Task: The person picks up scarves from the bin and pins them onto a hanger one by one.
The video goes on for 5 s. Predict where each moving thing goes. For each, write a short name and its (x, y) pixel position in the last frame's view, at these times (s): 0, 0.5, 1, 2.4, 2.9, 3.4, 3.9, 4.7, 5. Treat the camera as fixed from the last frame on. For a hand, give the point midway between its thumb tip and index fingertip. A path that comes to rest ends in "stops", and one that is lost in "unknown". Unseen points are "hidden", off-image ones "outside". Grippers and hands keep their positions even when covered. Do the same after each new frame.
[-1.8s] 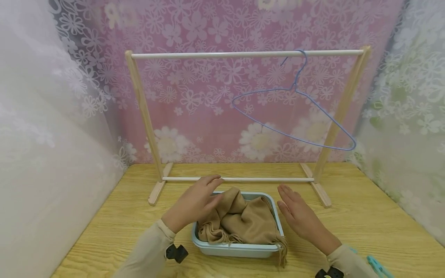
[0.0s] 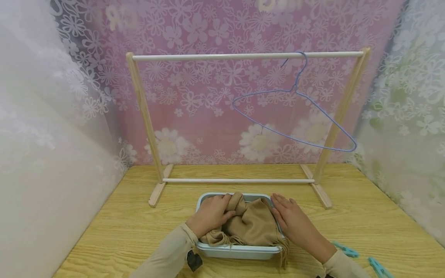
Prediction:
tan fringed scarf: (243, 222) (243, 221) (243, 221) (239, 212) (236, 206) (233, 199) (231, 194) (227, 190) (226, 189)
left hand: (237, 207) (235, 207) (234, 205) (234, 184) (226, 175) (223, 165) (220, 158) (214, 151) (214, 151)

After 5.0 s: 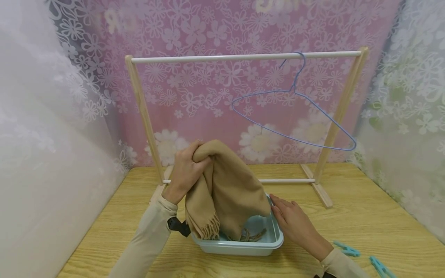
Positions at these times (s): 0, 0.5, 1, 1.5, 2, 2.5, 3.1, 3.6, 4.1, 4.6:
tan fringed scarf: (226, 190) (224, 190) (223, 188) (225, 188) (229, 182) (231, 180) (227, 185) stops
blue wire hanger: (293, 114) (293, 114) (293, 114) (293, 114) (293, 114) (294, 112) (291, 115) (289, 117) (295, 112) (306, 98)
left hand: (213, 151) (211, 151) (214, 149) (214, 149) (217, 143) (219, 142) (216, 147) (218, 147) (218, 145) (215, 144)
right hand: (275, 200) (275, 200) (276, 201) (295, 186) (336, 141) (343, 127) (337, 131) (330, 130) (338, 126) (345, 125)

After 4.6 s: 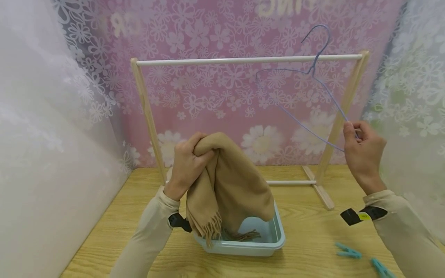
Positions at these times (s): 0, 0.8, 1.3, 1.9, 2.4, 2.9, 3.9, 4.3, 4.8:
tan fringed scarf: (227, 185) (248, 182) (248, 177) (247, 174) (249, 192) (243, 193) (231, 195) (237, 190) (248, 177)
blue wire hanger: (307, 100) (250, 140) (241, 160) (254, 156) (256, 162) (270, 162) (243, 151) (230, 138) (250, 124)
left hand: (216, 145) (236, 133) (232, 130) (227, 135) (243, 151) unknown
right hand: (347, 128) (307, 167) (309, 192) (321, 188) (320, 188) (340, 185) (316, 167) (300, 157) (318, 152)

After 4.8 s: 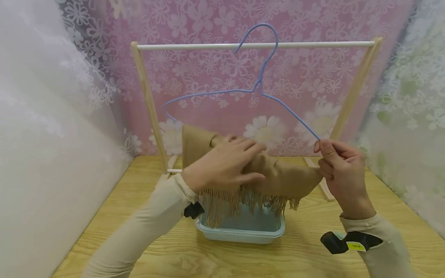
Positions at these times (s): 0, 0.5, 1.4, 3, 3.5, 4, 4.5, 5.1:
tan fringed scarf: (249, 171) (257, 181) (268, 184) (260, 191) (261, 198) (250, 185) (256, 181) (250, 182)
blue wire hanger: (252, 116) (264, 124) (275, 129) (276, 142) (261, 146) (250, 129) (261, 123) (254, 123)
right hand: (324, 147) (340, 153) (349, 157) (356, 163) (346, 162) (330, 154) (345, 152) (339, 152)

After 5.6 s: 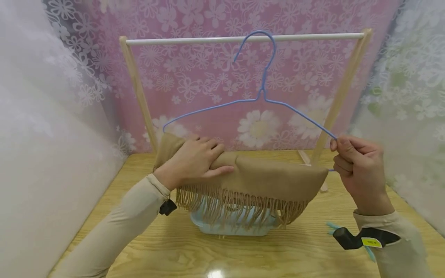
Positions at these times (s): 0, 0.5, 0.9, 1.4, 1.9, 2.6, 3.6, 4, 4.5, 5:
tan fringed scarf: (245, 178) (228, 183) (246, 168) (249, 173) (257, 172) (265, 167) (261, 176) (270, 175) (272, 174) (275, 164)
blue wire hanger: (257, 121) (230, 122) (258, 107) (259, 111) (261, 114) (266, 112) (267, 123) (276, 122) (276, 120) (277, 114)
left hand: (235, 160) (277, 171) (260, 155) (226, 153) (227, 152) (216, 150) (198, 137) (142, 123) (160, 133) (160, 138)
right hand: (339, 144) (315, 141) (338, 138) (338, 138) (343, 135) (347, 132) (345, 141) (355, 141) (355, 138) (350, 132)

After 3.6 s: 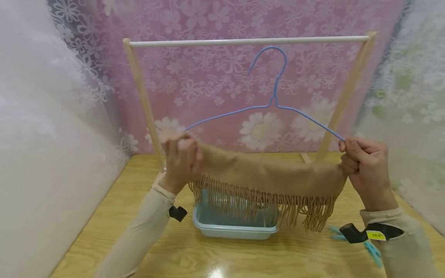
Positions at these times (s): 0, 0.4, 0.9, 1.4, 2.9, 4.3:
tan fringed scarf: (264, 179) (273, 178) (275, 177) (278, 167) (297, 152) (297, 136)
blue wire hanger: (270, 126) (280, 124) (279, 122) (280, 116) (297, 99) (297, 85)
left hand: (201, 140) (144, 124) (162, 135) (162, 140) stops
right hand: (349, 144) (360, 145) (360, 142) (355, 135) (367, 113) (358, 96)

